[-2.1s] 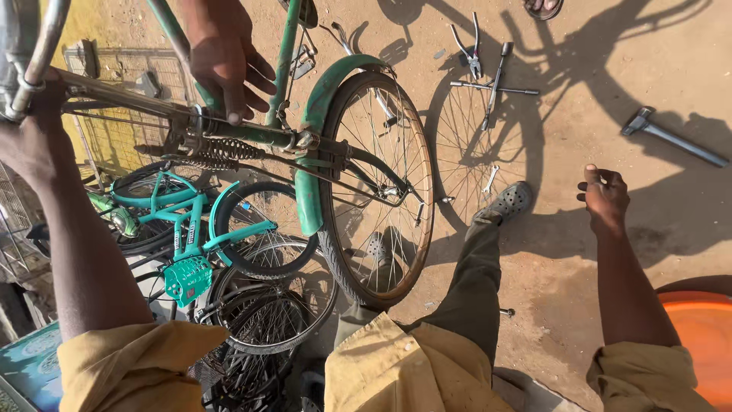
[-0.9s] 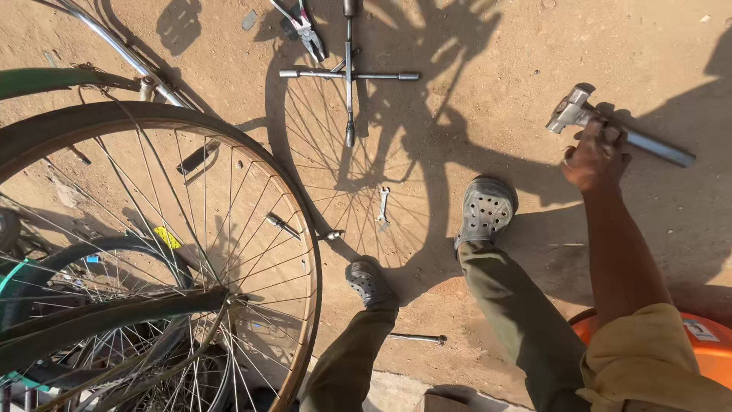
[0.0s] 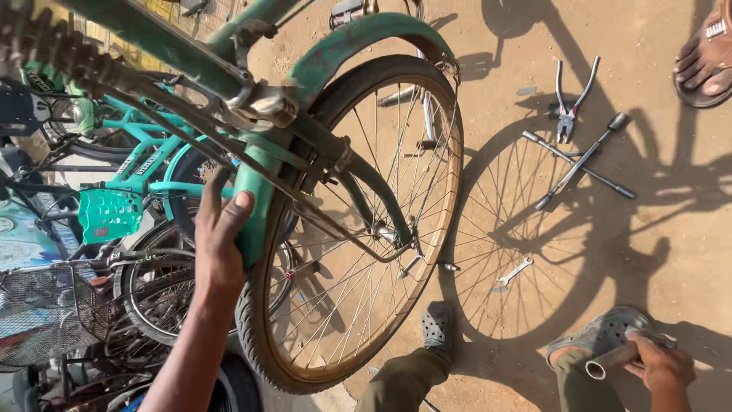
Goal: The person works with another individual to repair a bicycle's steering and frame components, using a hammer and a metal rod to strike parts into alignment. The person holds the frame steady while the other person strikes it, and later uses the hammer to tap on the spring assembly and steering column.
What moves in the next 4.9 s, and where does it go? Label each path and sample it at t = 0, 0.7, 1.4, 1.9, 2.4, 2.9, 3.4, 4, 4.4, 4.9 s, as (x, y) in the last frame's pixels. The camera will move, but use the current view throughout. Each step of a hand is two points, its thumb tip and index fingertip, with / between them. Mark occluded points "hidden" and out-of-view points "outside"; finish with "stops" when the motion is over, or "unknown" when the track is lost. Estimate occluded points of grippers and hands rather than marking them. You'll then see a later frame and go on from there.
steel hammer with metal handle: (629, 350) outside (449, 407) (349, 358) (54, 102) hidden hidden hidden hidden outside
green bicycle with chrome handlebar: (274, 120) (184, 135) (275, 88) (298, 100) (313, 84) (321, 87) (333, 95) (327, 85) (328, 75) (324, 82)
left hand: (239, 200)/(229, 172) (154, 148)/(121, 71) (279, 133)/(273, 105) (298, 157)/(300, 137) (306, 165)/(299, 137) (314, 173)/(307, 148) (324, 169)/(319, 144) (324, 155)/(320, 133) (329, 151)/(326, 132) (327, 158)/(323, 131)
right hand: (594, 350)/(602, 329) outside (407, 411)/outside (324, 343)/(336, 358) (20, 153)/(116, 164) unknown

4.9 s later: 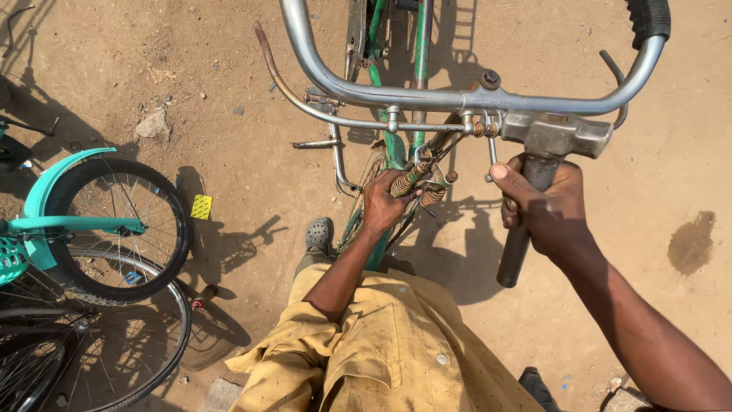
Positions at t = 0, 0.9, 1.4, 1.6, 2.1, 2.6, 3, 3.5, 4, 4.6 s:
steel hammer with metal handle: (535, 183) (451, 195) (446, 169) (460, 174) (564, 161) (611, 83) (614, 129) (625, 112) (639, 80) (545, 128)
green bicycle with chrome handlebar: (406, 149) (396, 160) (396, 157) (397, 154) (405, 151) (399, 149) stops
left hand: (421, 194)/(408, 177) (421, 204)/(412, 182) (421, 195)/(410, 182) (423, 194)/(411, 181) (421, 192)/(412, 176) (417, 187)/(406, 174) (416, 187)/(406, 175) (414, 190)/(408, 178) (415, 187)/(407, 178) (405, 189)/(398, 176)
right hand: (500, 167)/(506, 181) (415, 176)/(426, 178) (413, 181)/(432, 184) (431, 184)/(449, 175) (539, 128)/(546, 142) (556, 44)/(574, 77) (575, 71)/(588, 106) (569, 56)/(588, 100) (583, 18)/(591, 76) (494, 79)/(528, 103)

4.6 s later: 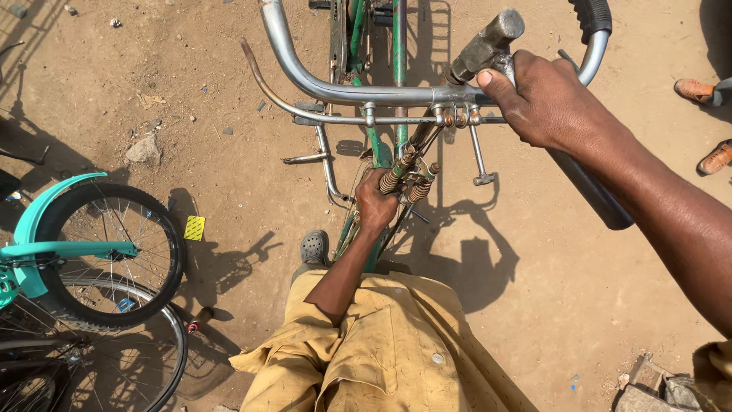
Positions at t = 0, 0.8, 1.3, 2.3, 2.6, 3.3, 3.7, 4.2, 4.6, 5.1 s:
steel hammer with metal handle: (532, 114) (582, 91) (529, 94) (528, 88) (549, 85) (558, 87) (564, 88) (604, 96) (528, 112) (521, 125)
left hand: (401, 187)/(394, 176) (401, 187)/(398, 170) (397, 186)/(393, 171) (396, 182)/(388, 168) (402, 181)/(390, 169) (394, 176)/(385, 163) (398, 177)/(389, 164) (399, 176)/(389, 164) (398, 179)/(391, 170) (398, 180)/(389, 170)
right hand: (484, 72)/(515, 93) (540, 24)/(535, 51) (492, 48)/(514, 76) (528, 33)/(529, 54) (507, 54)/(535, 88) unknown

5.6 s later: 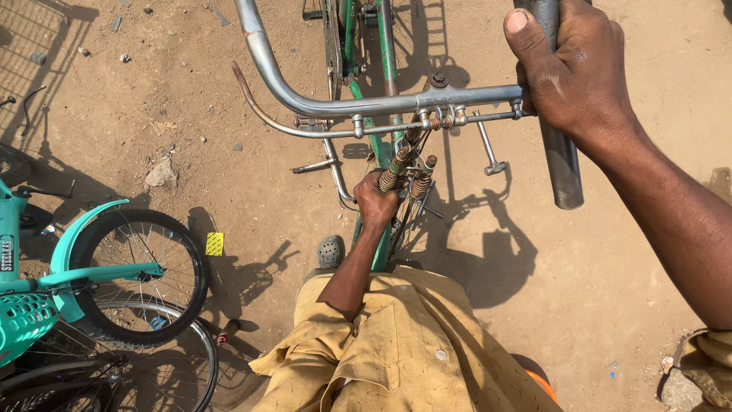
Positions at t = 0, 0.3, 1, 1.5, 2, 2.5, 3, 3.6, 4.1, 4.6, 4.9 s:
steel hammer with metal handle: (549, 80) (497, 197) (450, 286) (480, 253) (505, 135) (526, 113) (552, 93) (538, 85) (558, 82) (529, 101) (499, 124)
right hand: (509, 28)/(527, 66) (470, 183)/(481, 180) (430, 272)/(437, 266) (477, 232)/(456, 228) (467, 93)/(480, 132) (510, 55)/(501, 97) (550, 37)/(529, 77) (506, 69)/(504, 87) (541, 35)/(521, 71) (512, 59)/(507, 100) (471, 89)/(483, 127)

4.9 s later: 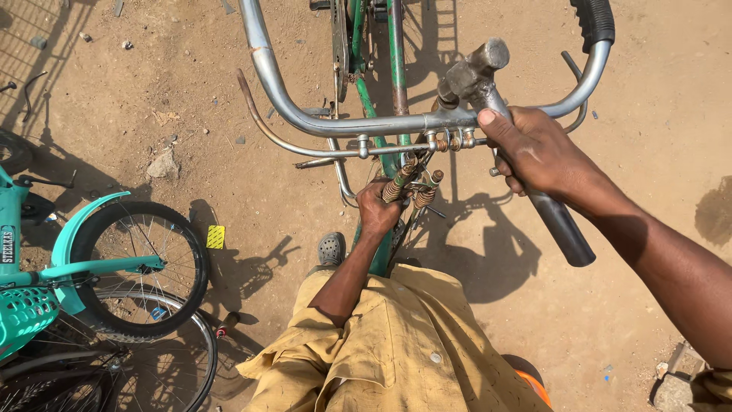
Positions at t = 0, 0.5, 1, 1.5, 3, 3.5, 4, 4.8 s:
steel hammer with metal handle: (512, 149) (512, 146) (522, 147) (514, 148) (541, 123) (524, 133) (511, 143) (551, 127)
right hand: (484, 111)/(495, 150) (490, 103)/(498, 136) (491, 114)/(503, 149) (486, 113)/(496, 144) (507, 91)/(518, 130) (498, 85)/(506, 127) (483, 105)/(493, 146) (549, 80)/(526, 124)

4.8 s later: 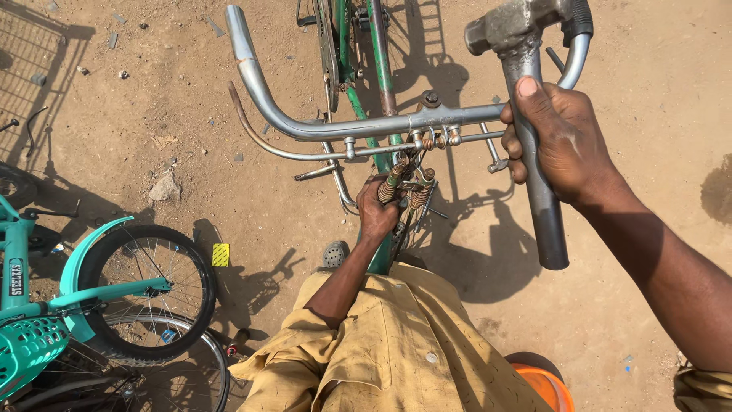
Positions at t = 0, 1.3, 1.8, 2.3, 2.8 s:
steel hammer with metal handle: (532, 126) (553, 104) (495, 212) (448, 203) (440, 193)
right hand: (526, 82)/(509, 124) (543, 73)/(524, 111) (464, 193)/(471, 199) (423, 197)/(425, 164) (413, 200)/(418, 169)

